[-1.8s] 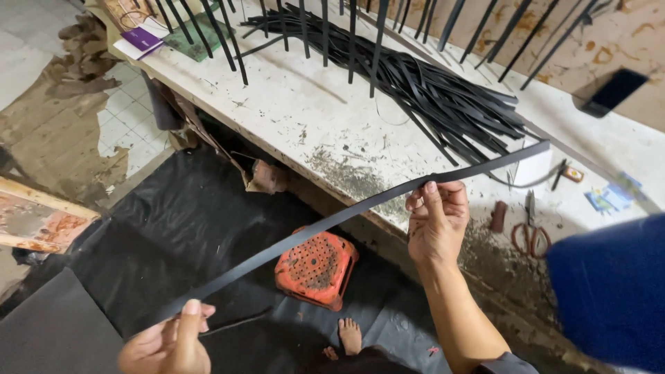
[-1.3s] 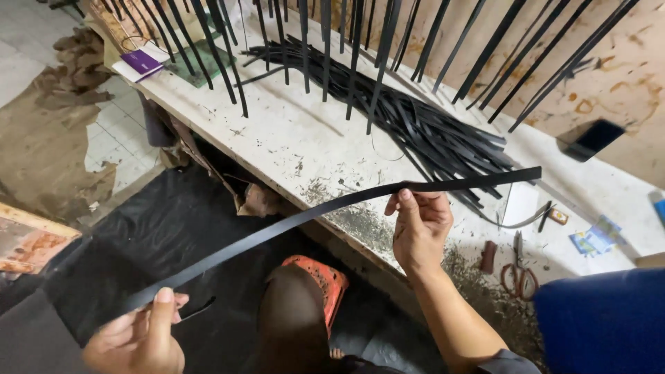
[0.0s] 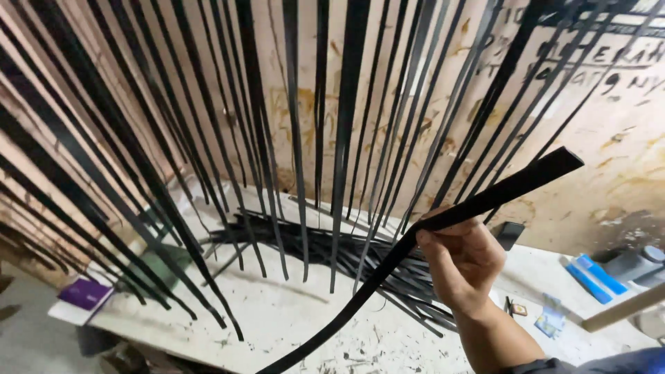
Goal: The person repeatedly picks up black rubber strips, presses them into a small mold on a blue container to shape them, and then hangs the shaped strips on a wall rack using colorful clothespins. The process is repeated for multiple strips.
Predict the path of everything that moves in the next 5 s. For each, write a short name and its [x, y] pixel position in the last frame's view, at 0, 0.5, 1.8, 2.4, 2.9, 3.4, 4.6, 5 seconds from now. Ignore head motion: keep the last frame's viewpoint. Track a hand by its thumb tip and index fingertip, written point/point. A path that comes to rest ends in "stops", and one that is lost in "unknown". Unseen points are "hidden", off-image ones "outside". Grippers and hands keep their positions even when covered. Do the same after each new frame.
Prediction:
black rubber strip: [382, 270] [388, 199] outside [640, 24] outside [575, 8] [545, 7] [542, 2]
right hand: [424, 236]/[430, 236] [487, 76]/[502, 68] outside outside outside outside outside outside

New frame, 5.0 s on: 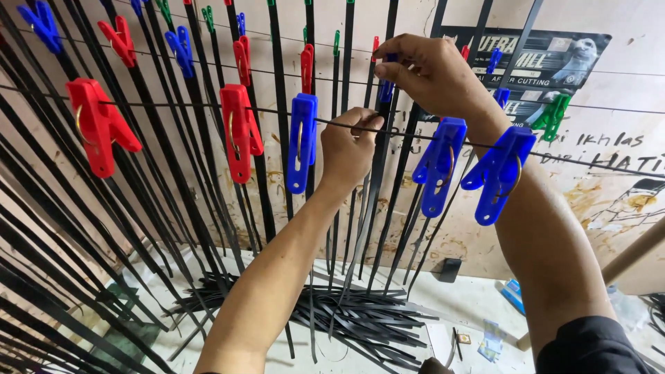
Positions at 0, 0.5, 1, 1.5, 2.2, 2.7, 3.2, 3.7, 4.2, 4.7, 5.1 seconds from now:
left hand: [380, 122]/[383, 119] [367, 131]/[369, 116] [381, 232]/[383, 219] [376, 349]/[374, 336] outside outside outside outside outside outside outside
right hand: [376, 70]/[378, 56] [380, 65]/[381, 42] [407, 168]/[406, 142] [391, 324]/[392, 311] outside outside outside outside outside outside outside

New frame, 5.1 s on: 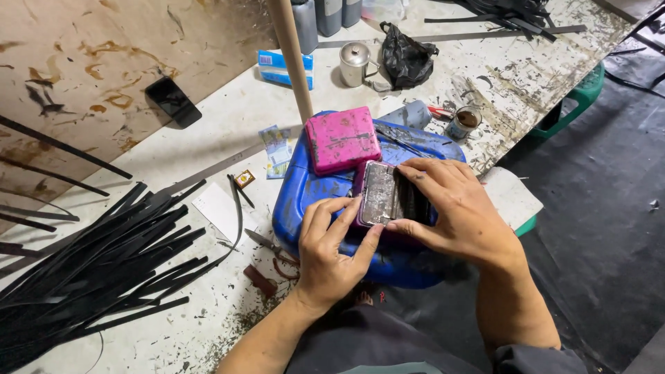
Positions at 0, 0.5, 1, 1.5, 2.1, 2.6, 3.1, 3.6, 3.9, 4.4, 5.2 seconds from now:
black rubber strip: [206, 268] [206, 268] [206, 268] [206, 268] [206, 268] [206, 268] [206, 268] [209, 268] [201, 267] [104, 311] [205, 284]
left hand: [381, 224]/[362, 197] [381, 222]/[364, 198] [379, 222]/[362, 200] [377, 221]/[361, 200] [343, 243]/[343, 244] [274, 284]/[276, 297] [170, 317]/[180, 318] [167, 301]/[172, 304] [178, 279]/[182, 280] [182, 275]/[183, 266] [133, 247]/[153, 245]
right hand: [389, 226]/[396, 169] [387, 226]/[391, 170] [384, 226]/[391, 171] [382, 225]/[391, 171] [358, 282]/[370, 279] [282, 308]/[296, 317] [212, 275]/[224, 275] [237, 257]/[232, 251] [230, 252]/[231, 249] [205, 242]/[209, 247] [258, 304]/[267, 318]

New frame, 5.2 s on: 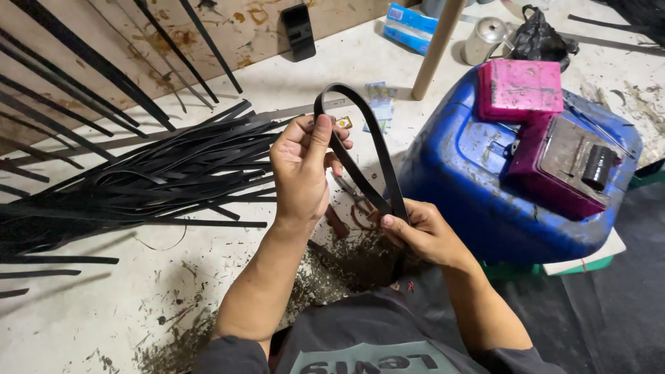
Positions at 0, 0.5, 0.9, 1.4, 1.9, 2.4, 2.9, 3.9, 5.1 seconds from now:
black rubber strip: [359, 179] [382, 183] [375, 172] [384, 177] [400, 182] [462, 214] [553, 212] [536, 56] [532, 77]
left hand: [323, 118]/[332, 124] [374, 146]/[376, 150] [393, 171]/[391, 169] [388, 174]/[392, 159] [391, 167]/[394, 174] [448, 197]/[439, 193] [551, 214]/[534, 202] [619, 121]/[624, 129] [634, 135]/[636, 142]
right hand: [383, 220]/[386, 236] [426, 177]/[386, 210] [426, 166]/[369, 203] [451, 182]/[380, 213] [442, 224]/[427, 228] [500, 248]/[490, 245] [564, 240]/[564, 225] [621, 162]/[632, 153] [625, 153]/[624, 167]

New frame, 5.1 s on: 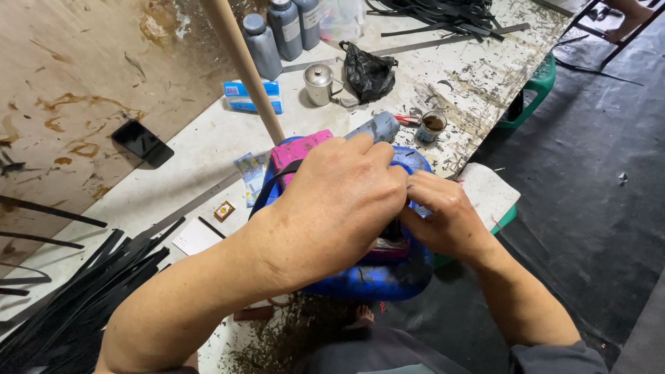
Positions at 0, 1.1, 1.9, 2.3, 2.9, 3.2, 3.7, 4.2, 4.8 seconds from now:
black rubber strip: [275, 179] [250, 236] [256, 230] [259, 229] [264, 227] [269, 226] [274, 224] [386, 212] [394, 212]
left hand: [375, 197]/[377, 204] [342, 216]/[344, 213] [367, 214]/[367, 217] stops
right hand: [397, 196]/[402, 207] [396, 210]/[402, 212] [417, 207]/[426, 213] [390, 206]/[395, 212] [420, 211]/[427, 215] [393, 209]/[397, 212] [402, 212]/[406, 216] [414, 214]/[421, 218] [418, 217]/[423, 220]

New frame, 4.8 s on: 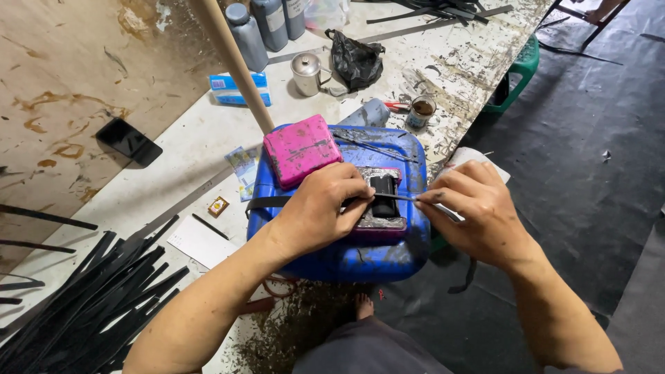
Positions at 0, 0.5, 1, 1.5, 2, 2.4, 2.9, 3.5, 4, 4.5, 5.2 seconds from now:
black rubber strip: [393, 196] [391, 197] [386, 194] [382, 194] [385, 195] [384, 194] [384, 195] [409, 197] [410, 196] [431, 203] [431, 206]
right hand: [417, 201]/[422, 203] [402, 198]/[408, 197] [395, 193]/[399, 194] [388, 192]/[393, 196] [393, 194]/[400, 201] [389, 195]/[394, 197] [391, 195]/[398, 199] [428, 200]/[436, 203] [421, 200]/[430, 202] [410, 198]/[415, 200] [408, 198]/[418, 205]

